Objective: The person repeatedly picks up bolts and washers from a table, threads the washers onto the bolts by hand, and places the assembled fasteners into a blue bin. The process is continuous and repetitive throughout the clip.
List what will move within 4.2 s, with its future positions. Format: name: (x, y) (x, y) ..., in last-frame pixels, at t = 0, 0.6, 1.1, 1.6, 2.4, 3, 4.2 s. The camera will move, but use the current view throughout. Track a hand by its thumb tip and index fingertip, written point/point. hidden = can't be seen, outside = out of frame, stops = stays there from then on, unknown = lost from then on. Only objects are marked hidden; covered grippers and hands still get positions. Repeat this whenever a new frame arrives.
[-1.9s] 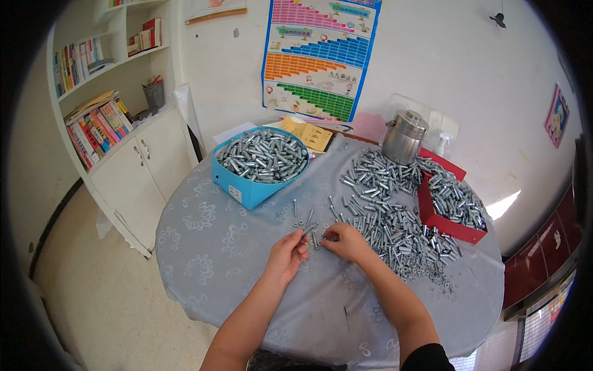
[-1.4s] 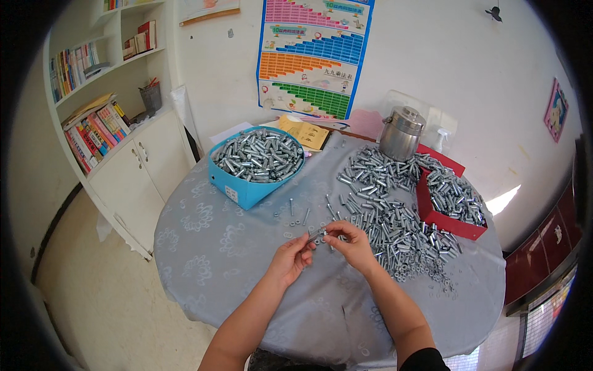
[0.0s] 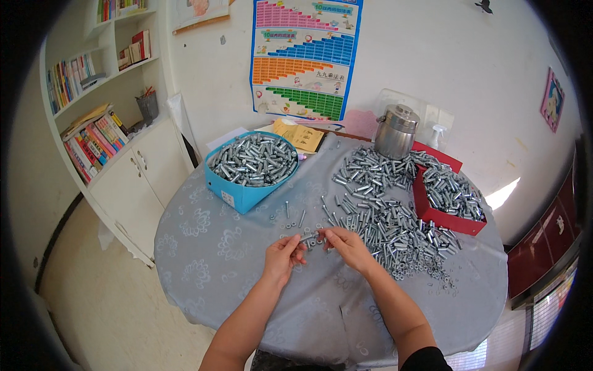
silver bolt with sleeve: (309, 237) (298, 232) (252, 172) hidden hidden hidden hidden
small steel nut: (319, 234) (305, 230) hidden hidden hidden hidden hidden
silver bolt: hidden (308, 241) (308, 241) (308, 239) (303, 234) (304, 233) (286, 226)
silver metal sleeve: hidden hidden hidden hidden hidden (328, 226) (299, 245)
left hand: (296, 236)/(301, 240) (288, 233)/(292, 236) (259, 173)/(252, 163) (310, 248)/(301, 247) (296, 238)/(293, 236) (295, 237)/(293, 235) (278, 228)/(279, 228)
right hand: (328, 232)/(320, 236) (323, 238)/(318, 247) (367, 205)/(358, 212) (383, 206)/(379, 207) (346, 213)/(351, 209) (333, 231)/(333, 223) (300, 248)/(304, 241)

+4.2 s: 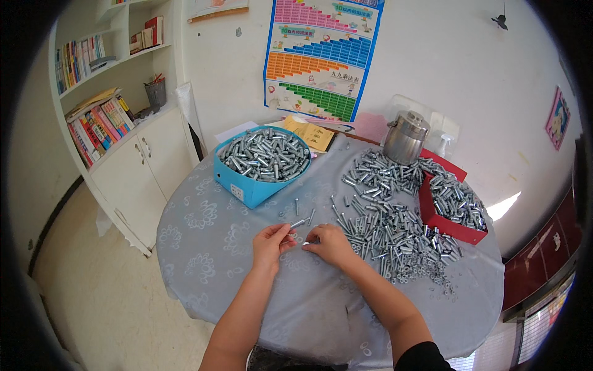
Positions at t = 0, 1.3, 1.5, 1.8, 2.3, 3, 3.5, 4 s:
silver bolt: (297, 224) (309, 232) (307, 229) (307, 231) (306, 230) (308, 231) stops
silver metal sleeve: (307, 244) (312, 231) (310, 228) (310, 229) (309, 229) (311, 230) stops
small steel washer: hidden hidden hidden hidden hidden (329, 219) (326, 224) (319, 229)
left hand: (287, 225)/(288, 226) (300, 232)/(302, 234) stops
right hand: (307, 247)/(312, 240) (331, 218)/(327, 216) (338, 226)/(345, 212) (321, 260)/(326, 234) (346, 222)/(345, 218) (331, 219)/(330, 218) (329, 222)/(326, 221) (323, 230)/(320, 224)

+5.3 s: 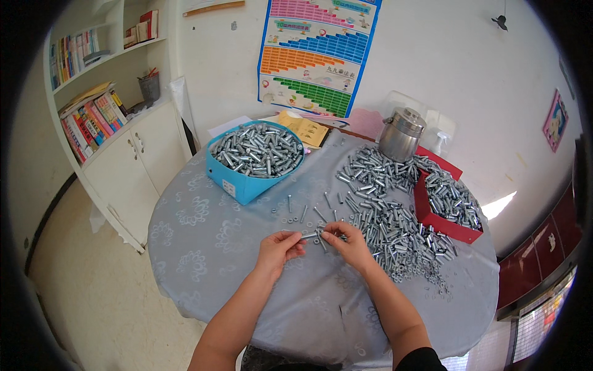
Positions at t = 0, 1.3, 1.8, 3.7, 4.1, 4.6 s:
silver bolt: (309, 236) (307, 232) (264, 162) hidden hidden hidden
silver metal sleeve: (309, 236) (306, 232) (266, 162) hidden hidden hidden
small steel nut: (320, 232) (317, 231) (274, 161) hidden hidden hidden
silver bolt: hidden hidden hidden (308, 235) (313, 238) (320, 247)
left hand: (298, 234)/(299, 235) (292, 231)/(293, 233) (265, 167)/(261, 164) (299, 230)/(300, 226) (307, 236)/(307, 231) (317, 246)/(317, 243)
right hand: (326, 234)/(325, 231) (328, 230)/(319, 234) (361, 209)/(350, 211) (329, 248)/(332, 217) (326, 250)/(329, 220) (325, 251)/(325, 226)

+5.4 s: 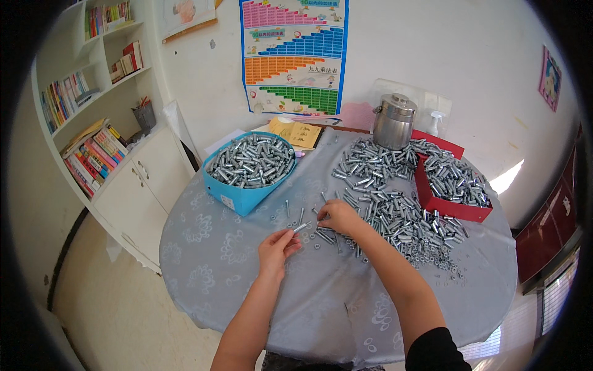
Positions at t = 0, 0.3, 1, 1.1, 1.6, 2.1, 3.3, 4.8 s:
silver bolt: (298, 228) (301, 229) (313, 234) (314, 235) (302, 227) (299, 228) (288, 225) (290, 228)
silver metal sleeve: (300, 227) (303, 229) (314, 233) (316, 234) (303, 226) (300, 227) (289, 224) (291, 227)
bunch of loose bolts and nuts: hidden hidden (373, 245) (373, 245) (359, 236) (323, 240) (317, 243) (340, 238)
left hand: (290, 231)/(291, 231) (293, 233)/(294, 231) (303, 237)/(306, 237) (304, 237)/(307, 237) (294, 232)/(298, 231) (290, 232)/(293, 232) (279, 229)/(282, 229) (281, 233)/(283, 232)
right hand: (321, 225)/(322, 219) (322, 220)/(324, 216) (326, 228)/(325, 226) (325, 229)/(324, 226) (347, 222)/(350, 208) (309, 273)/(312, 242) (311, 270)/(312, 242) (324, 244)/(329, 221)

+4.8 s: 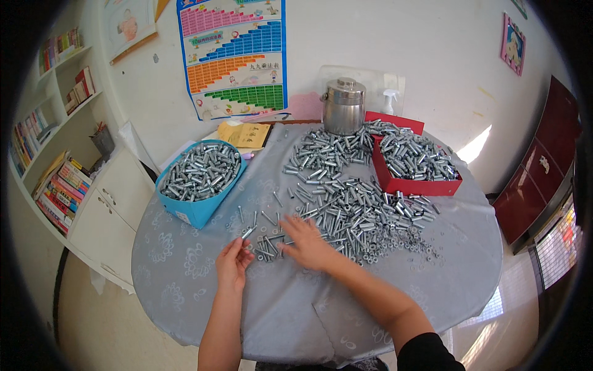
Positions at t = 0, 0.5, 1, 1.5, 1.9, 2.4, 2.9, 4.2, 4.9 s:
silver bolt: (246, 234) (250, 234) (254, 236) (253, 235) (256, 237) (268, 240) (280, 243) (319, 264) (319, 266)
silver metal sleeve: (247, 233) (251, 233) (255, 235) (254, 234) (257, 236) (269, 239) (281, 242) (320, 264) (320, 265)
bunch of loose bolts and nuts: (298, 237) (358, 234) (324, 234) (306, 241) (325, 245) (319, 246) (312, 245) stops
left hand: (239, 240)/(241, 239) (241, 240)/(244, 239) (245, 241)/(248, 240) (243, 240)/(245, 240) (246, 241)/(248, 240) (258, 244)/(259, 243) (270, 247)/(272, 245) (308, 268)/(309, 265) (308, 268)/(311, 267)
right hand: (283, 245)/(285, 221) (348, 226)/(360, 206) (308, 242)/(321, 217) (278, 245)/(283, 223) (333, 256)/(348, 228) (316, 270)/(328, 239) (355, 250)/(353, 235) (340, 271)/(331, 247) (341, 276)/(334, 250)

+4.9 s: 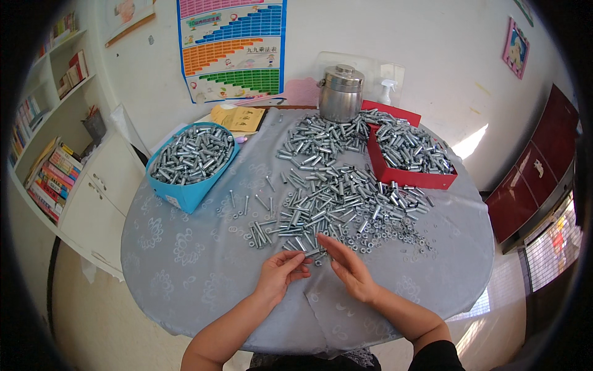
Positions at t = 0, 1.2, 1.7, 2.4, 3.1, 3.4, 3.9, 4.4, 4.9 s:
silver bolt: (311, 253) (315, 253) (318, 259) (311, 253) (268, 226) (201, 171) hidden hidden hidden
silver metal sleeve: (312, 252) (315, 253) (318, 259) (311, 253) (268, 226) (201, 171) hidden hidden hidden
small steel nut: hidden (328, 250) (332, 257) (323, 253) (275, 222) hidden hidden hidden hidden
left hand: (299, 256)/(302, 254) (299, 255)/(303, 254) (304, 259)/(307, 257) (296, 253)/(300, 252) (258, 231)/(260, 229) (200, 174)/(199, 171) (280, 243)/(283, 236) (286, 255)/(289, 249) (284, 253)/(281, 248)
right hand: (333, 265)/(327, 237) (332, 256)/(331, 246) (336, 254)/(335, 258) (334, 255)/(328, 253) (336, 253)/(331, 256) (339, 249)/(335, 250) (357, 229)/(350, 230) (319, 259)/(311, 246) (320, 254)/(318, 245)

